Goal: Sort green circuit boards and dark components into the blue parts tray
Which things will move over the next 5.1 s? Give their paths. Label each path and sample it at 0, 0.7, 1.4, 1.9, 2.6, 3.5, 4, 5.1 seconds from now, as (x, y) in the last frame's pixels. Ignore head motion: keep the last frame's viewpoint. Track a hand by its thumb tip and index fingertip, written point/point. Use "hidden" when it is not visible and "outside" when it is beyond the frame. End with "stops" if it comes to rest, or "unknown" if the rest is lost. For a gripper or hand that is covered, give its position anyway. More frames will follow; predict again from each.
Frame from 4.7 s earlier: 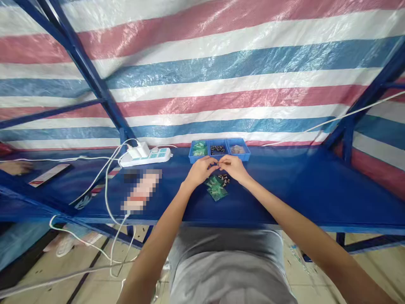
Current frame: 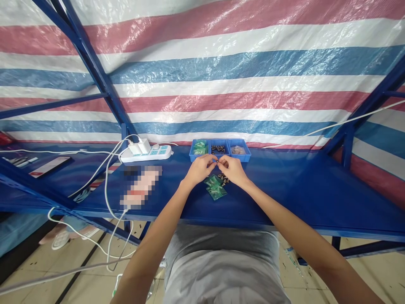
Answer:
green circuit board: (213, 182) (213, 182) (213, 182) (216, 181) (213, 174) (211, 173) hidden hidden
green circuit board: (217, 192) (217, 192) (217, 192) (217, 192) (216, 183) stops
left hand: (214, 164)/(218, 161) (214, 162)/(216, 161) (207, 162)/(209, 161) (215, 187)/(215, 172) (219, 182)/(213, 174) (204, 167)/(210, 165) (214, 171)/(220, 168) (214, 168)/(216, 168)
right hand: (218, 164)/(219, 166) (224, 153)/(224, 155) (221, 171)/(219, 171) (224, 187)/(219, 174) (221, 176)/(220, 174) (224, 166)/(222, 168) (217, 169)/(214, 171) (217, 169)/(216, 173)

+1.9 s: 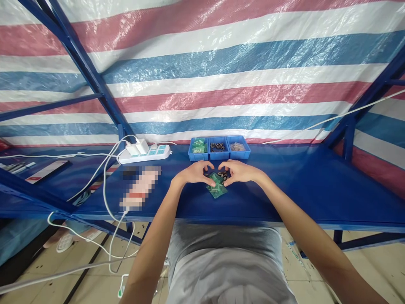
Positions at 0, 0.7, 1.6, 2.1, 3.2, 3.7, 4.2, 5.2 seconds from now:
green circuit board: (215, 179) (212, 173) stops
green circuit board: (218, 190) (216, 181) stops
left hand: (215, 186)/(215, 170) (219, 180)/(213, 172) (203, 166)/(210, 163) (213, 169)/(219, 165) (213, 166)/(215, 166) (213, 165)/(218, 166) (211, 165)/(215, 162) (213, 164)/(217, 163)
right hand: (224, 185)/(218, 172) (221, 174)/(219, 172) (223, 163)/(221, 166) (217, 167)/(214, 169) (216, 167)/(216, 171) (219, 167)/(217, 172) (214, 169)/(215, 173) (216, 166)/(216, 171)

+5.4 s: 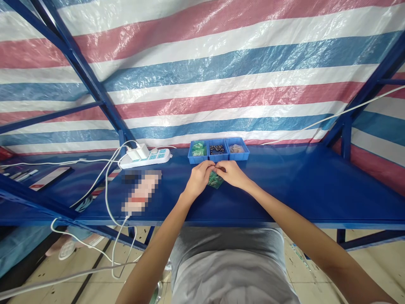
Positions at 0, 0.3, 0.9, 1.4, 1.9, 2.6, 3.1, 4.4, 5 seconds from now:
right hand: (214, 168)/(217, 175) (215, 168)/(220, 175) (214, 166)/(219, 176) (216, 168)/(212, 171) (217, 168)/(211, 168) (215, 168)/(214, 171) (222, 146)/(218, 144) (221, 164)/(218, 169) (219, 163)/(216, 166)

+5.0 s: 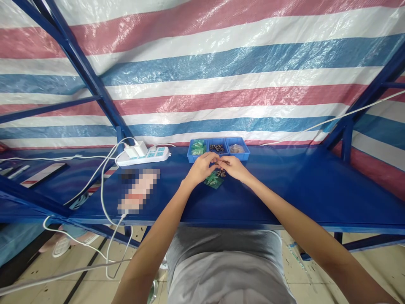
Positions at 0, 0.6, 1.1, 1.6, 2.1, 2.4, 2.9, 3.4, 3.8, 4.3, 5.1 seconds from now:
left hand: (217, 165)/(220, 161) (216, 163)/(218, 162) (214, 164)/(217, 162) (216, 163)/(217, 161) (216, 161)/(218, 159) (216, 159)/(220, 158) (217, 160)/(220, 158) (217, 159)/(220, 159) (216, 163)/(218, 166) (218, 162)/(216, 167) (212, 158)/(214, 157)
right hand: (218, 163)/(216, 166) (218, 161)/(217, 166) (217, 163)/(216, 164) (220, 162)/(219, 166) (219, 162)/(219, 167) (219, 161)/(218, 166) (221, 161)/(219, 164) (218, 161)/(220, 165) (221, 159)/(219, 160) (222, 159)/(217, 160) (222, 157)/(223, 161)

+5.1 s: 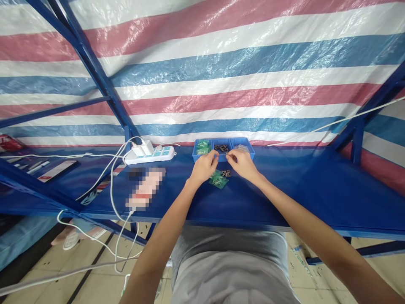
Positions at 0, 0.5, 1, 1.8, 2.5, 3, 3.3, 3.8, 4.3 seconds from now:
green circuit board: (216, 176) (216, 176) (215, 172) (216, 168) (217, 165) (219, 159) (220, 160) stops
left hand: (217, 158)/(219, 157) (215, 166)/(214, 165) (221, 177)/(217, 170) (215, 166)/(214, 168) (216, 156)/(218, 158) (218, 165)/(219, 155) (215, 167)/(220, 154) (215, 163)/(218, 161) (216, 161)/(217, 162)
right hand: (227, 157)/(228, 161) (224, 161)/(221, 164) (223, 166)/(221, 170) (223, 167)/(220, 171) (220, 163)/(223, 166) (224, 160)/(225, 162) (224, 159)/(226, 162) (224, 160)/(225, 159) (228, 156)/(224, 158)

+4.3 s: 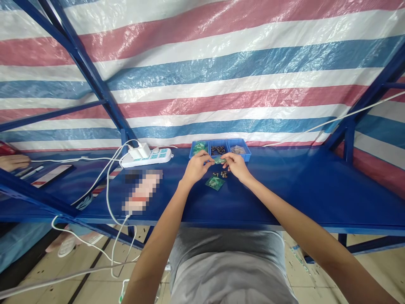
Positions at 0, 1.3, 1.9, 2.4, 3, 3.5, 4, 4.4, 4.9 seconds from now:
left hand: (213, 162)/(214, 163) (215, 167)/(217, 156) (211, 158)/(213, 156) (209, 162)/(215, 152) (211, 157)/(214, 155) (213, 159)/(215, 156) (220, 164)/(217, 163) (221, 168)/(223, 161) (218, 160)/(219, 159)
right hand: (225, 157)/(221, 159) (220, 159)/(225, 164) (219, 158)/(219, 163) (222, 159)/(222, 155) (219, 163)/(222, 167) (219, 158)/(222, 162) (220, 159)/(221, 160) (221, 161)/(220, 158) (218, 162)/(215, 164)

